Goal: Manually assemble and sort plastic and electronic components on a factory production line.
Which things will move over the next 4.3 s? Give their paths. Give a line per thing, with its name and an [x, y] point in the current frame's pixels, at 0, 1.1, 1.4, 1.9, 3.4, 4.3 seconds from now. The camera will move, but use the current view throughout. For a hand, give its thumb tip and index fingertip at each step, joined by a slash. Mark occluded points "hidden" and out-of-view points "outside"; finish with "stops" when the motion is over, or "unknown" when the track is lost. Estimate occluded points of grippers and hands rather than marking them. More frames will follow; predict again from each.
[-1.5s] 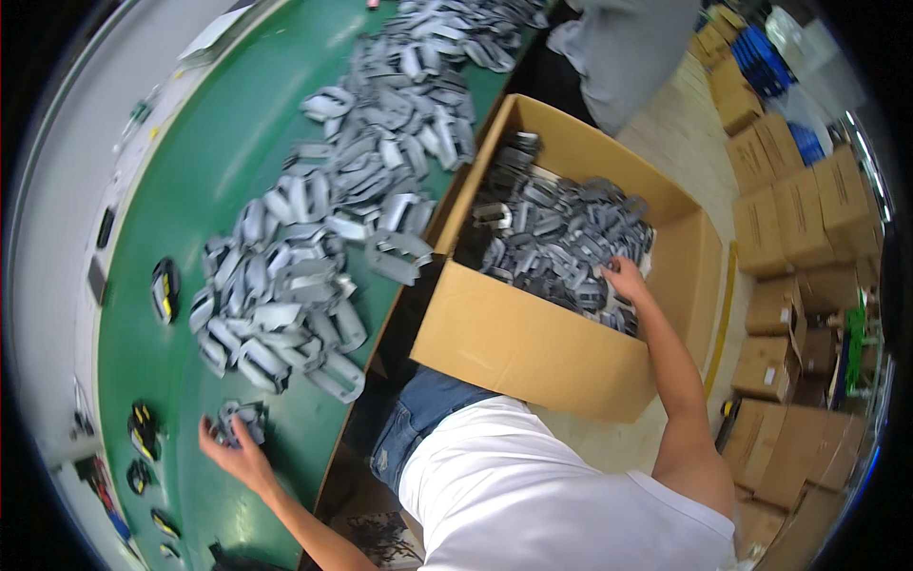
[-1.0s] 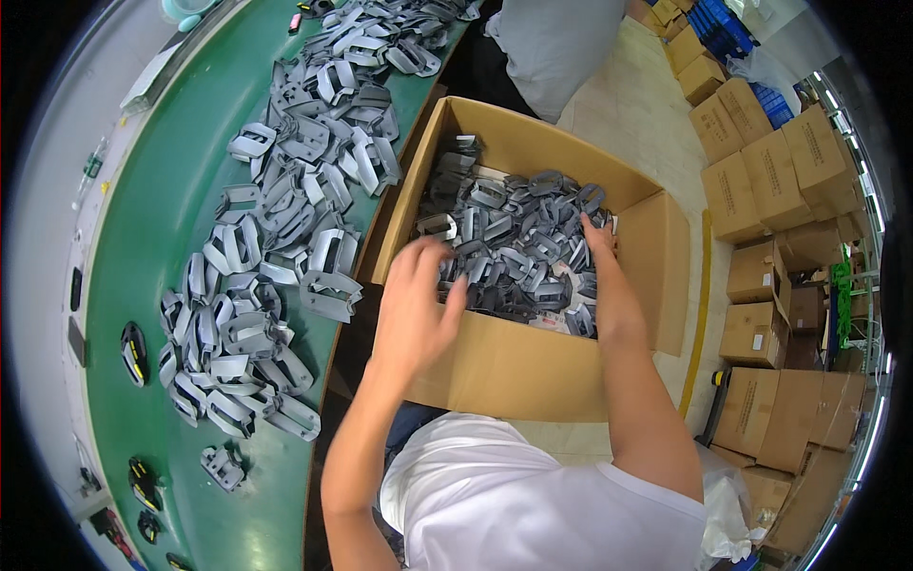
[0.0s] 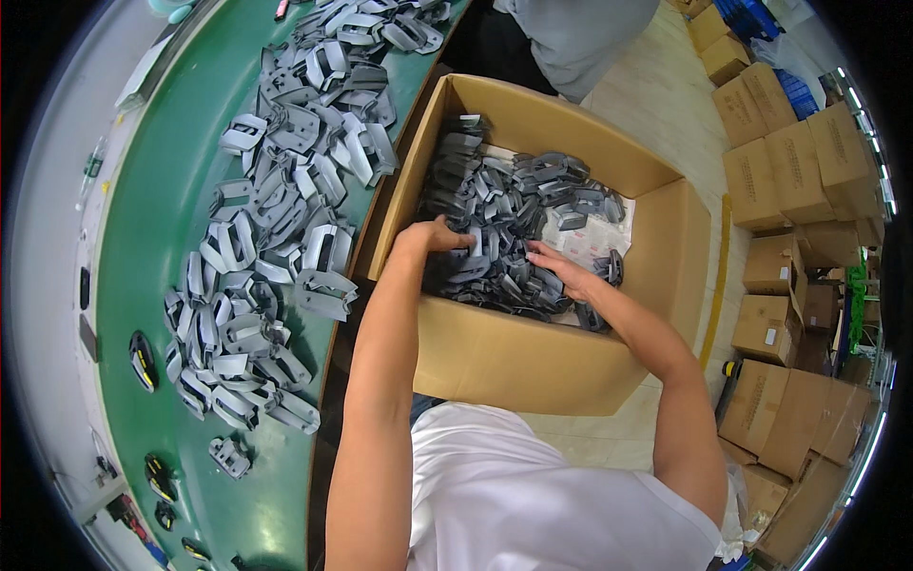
bunch of gray plastic shells: [496, 260] [507, 262] [506, 240] [524, 210] [256, 202] hidden
left hand: [479, 244]/[440, 215] [485, 289]/[472, 232] [491, 275]/[474, 230] [507, 221]/[500, 169] [245, 254]/[216, 214] [186, 413]/[191, 392]
right hand: [530, 254]/[522, 245] [521, 295]/[521, 242] [518, 271]/[519, 226] [533, 223]/[538, 174] [268, 145]/[271, 130] [469, 265]/[468, 243]

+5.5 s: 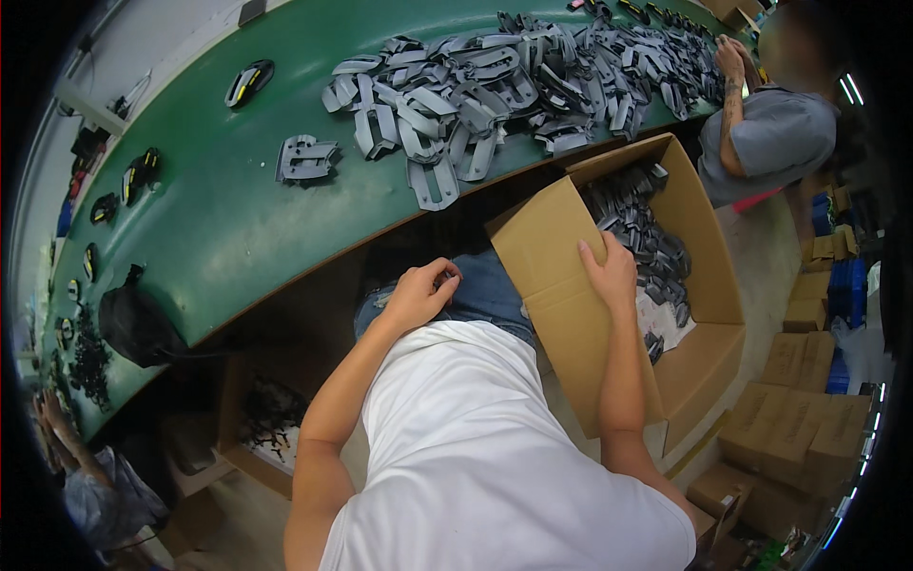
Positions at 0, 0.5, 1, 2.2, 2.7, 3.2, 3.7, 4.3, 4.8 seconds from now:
left hand: [458, 281]/[457, 278] [442, 270]/[442, 271] [451, 265]/[449, 269] [452, 271]/[452, 276] [450, 259]/[453, 267] stops

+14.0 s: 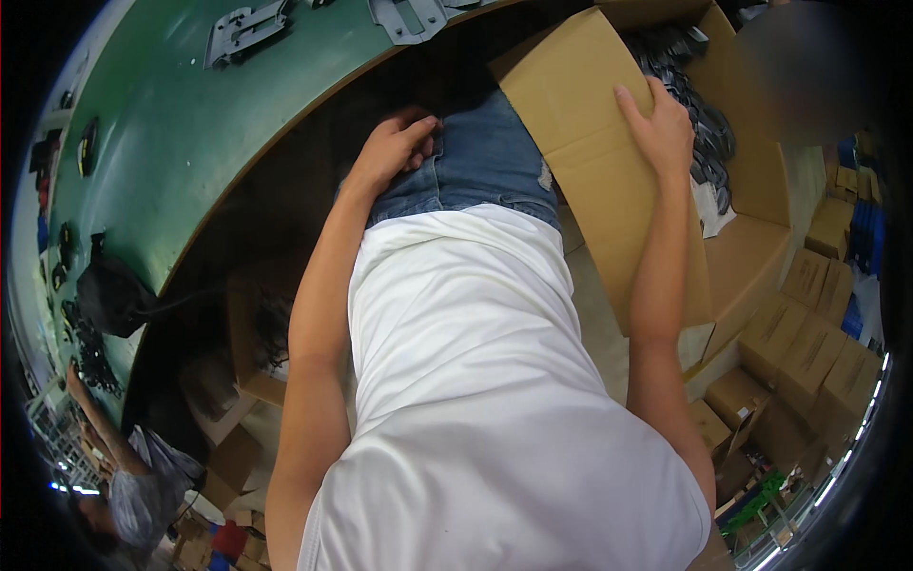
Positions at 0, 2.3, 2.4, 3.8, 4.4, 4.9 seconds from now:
left hand: [435, 121]/[442, 129] [380, 130]/[376, 126] [384, 139]/[381, 135] [489, 31]/[488, 25] [335, 229]/[329, 226] [250, 241]/[235, 201]
right hand: [622, 91]/[645, 82] [238, 186]/[228, 136] [239, 182]/[231, 133] [265, 172]/[245, 126] [261, 151]/[246, 135] [241, 143]/[236, 142]

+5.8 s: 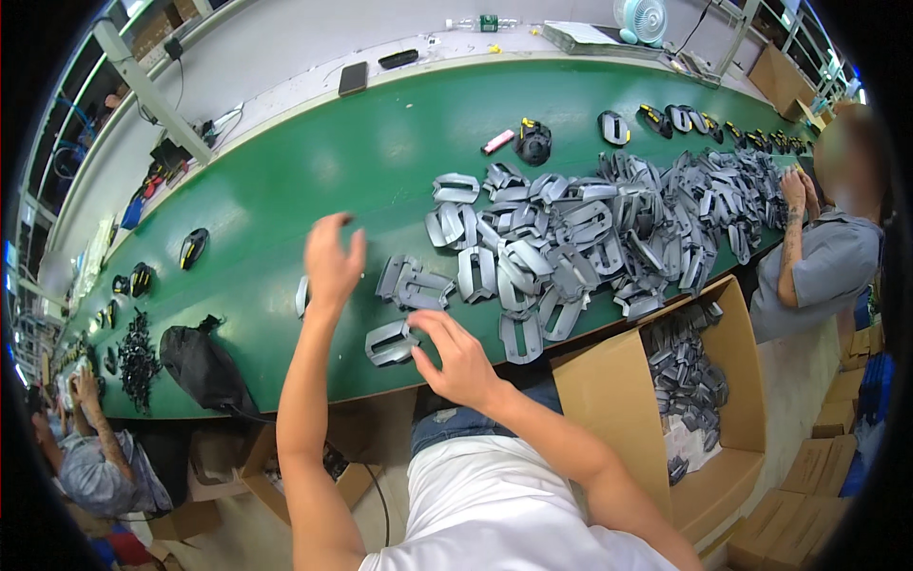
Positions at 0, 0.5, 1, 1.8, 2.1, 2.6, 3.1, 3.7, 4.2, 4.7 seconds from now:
gray slotted plastic shell: [391, 343] [388, 346] [388, 346] [388, 346] [388, 346] [388, 346] [396, 349] [390, 364] [483, 378] [508, 383]
pink lighter: [498, 141] [474, 150] [414, 450] [420, 451] [425, 448] hidden hidden hidden hidden hidden
left hand: [362, 230]/[348, 215] [460, 159]/[454, 149] [406, 474]/[399, 468] [417, 470]/[413, 457] [426, 468]/[423, 454] [435, 447]/[417, 439] [408, 367]/[379, 327] [406, 385]/[383, 342] [480, 365]/[482, 352] [510, 354]/[502, 381]
right hand: [422, 351]/[419, 323] [535, 403]/[536, 383] [505, 427]/[500, 410] [452, 432]/[454, 431] [449, 437]/[457, 432] [457, 430]/[462, 426] [460, 444]/[456, 436] [376, 483]/[359, 462] [495, 390]/[504, 380] [514, 358]/[522, 377]

